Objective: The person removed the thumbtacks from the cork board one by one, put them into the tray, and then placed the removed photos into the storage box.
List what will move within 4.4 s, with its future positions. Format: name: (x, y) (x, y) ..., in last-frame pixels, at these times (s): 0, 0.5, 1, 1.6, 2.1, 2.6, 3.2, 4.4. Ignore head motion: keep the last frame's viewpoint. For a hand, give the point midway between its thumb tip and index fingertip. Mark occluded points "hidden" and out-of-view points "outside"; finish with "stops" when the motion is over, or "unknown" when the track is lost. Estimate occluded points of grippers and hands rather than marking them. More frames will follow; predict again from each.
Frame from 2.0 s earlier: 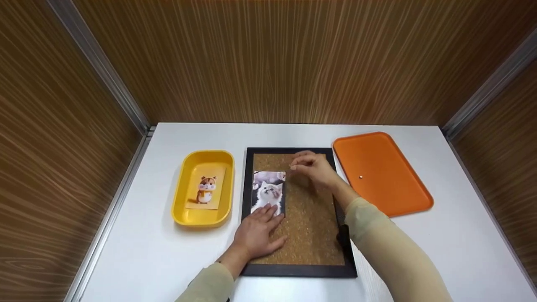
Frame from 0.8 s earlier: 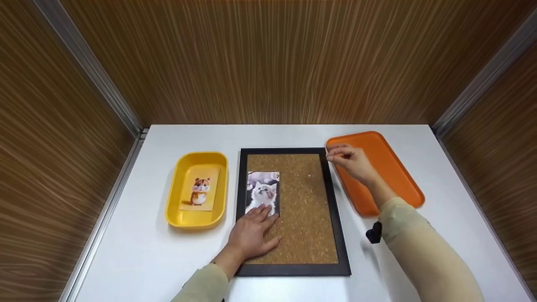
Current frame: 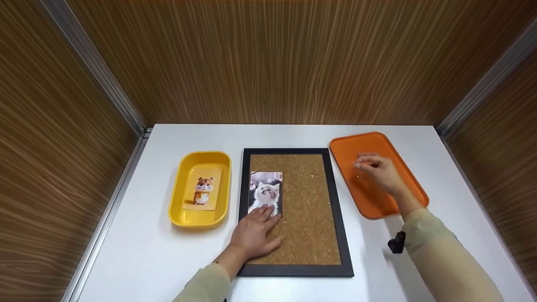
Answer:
small metal thumbtack: (354, 163) (362, 170) (368, 176) stops
right hand: (359, 162) (367, 168) (374, 171) (374, 175) (373, 177) (372, 177) (373, 176) (371, 154)

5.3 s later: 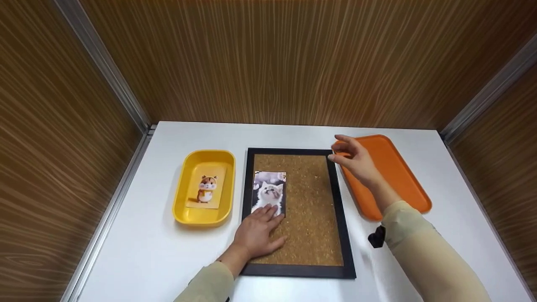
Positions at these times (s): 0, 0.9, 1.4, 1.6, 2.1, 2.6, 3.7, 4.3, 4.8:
right hand: (337, 144) (302, 157) (294, 164) (294, 167) (291, 171) (290, 172) (289, 174) (288, 179) (287, 180)

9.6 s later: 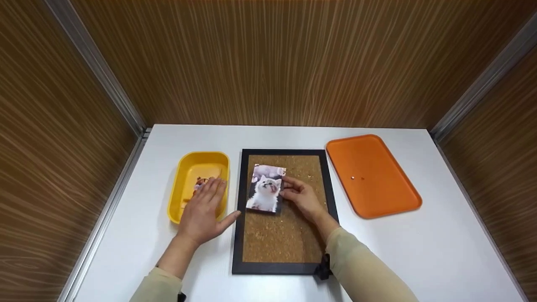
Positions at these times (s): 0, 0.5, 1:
left hand: (237, 195) (205, 197) unknown

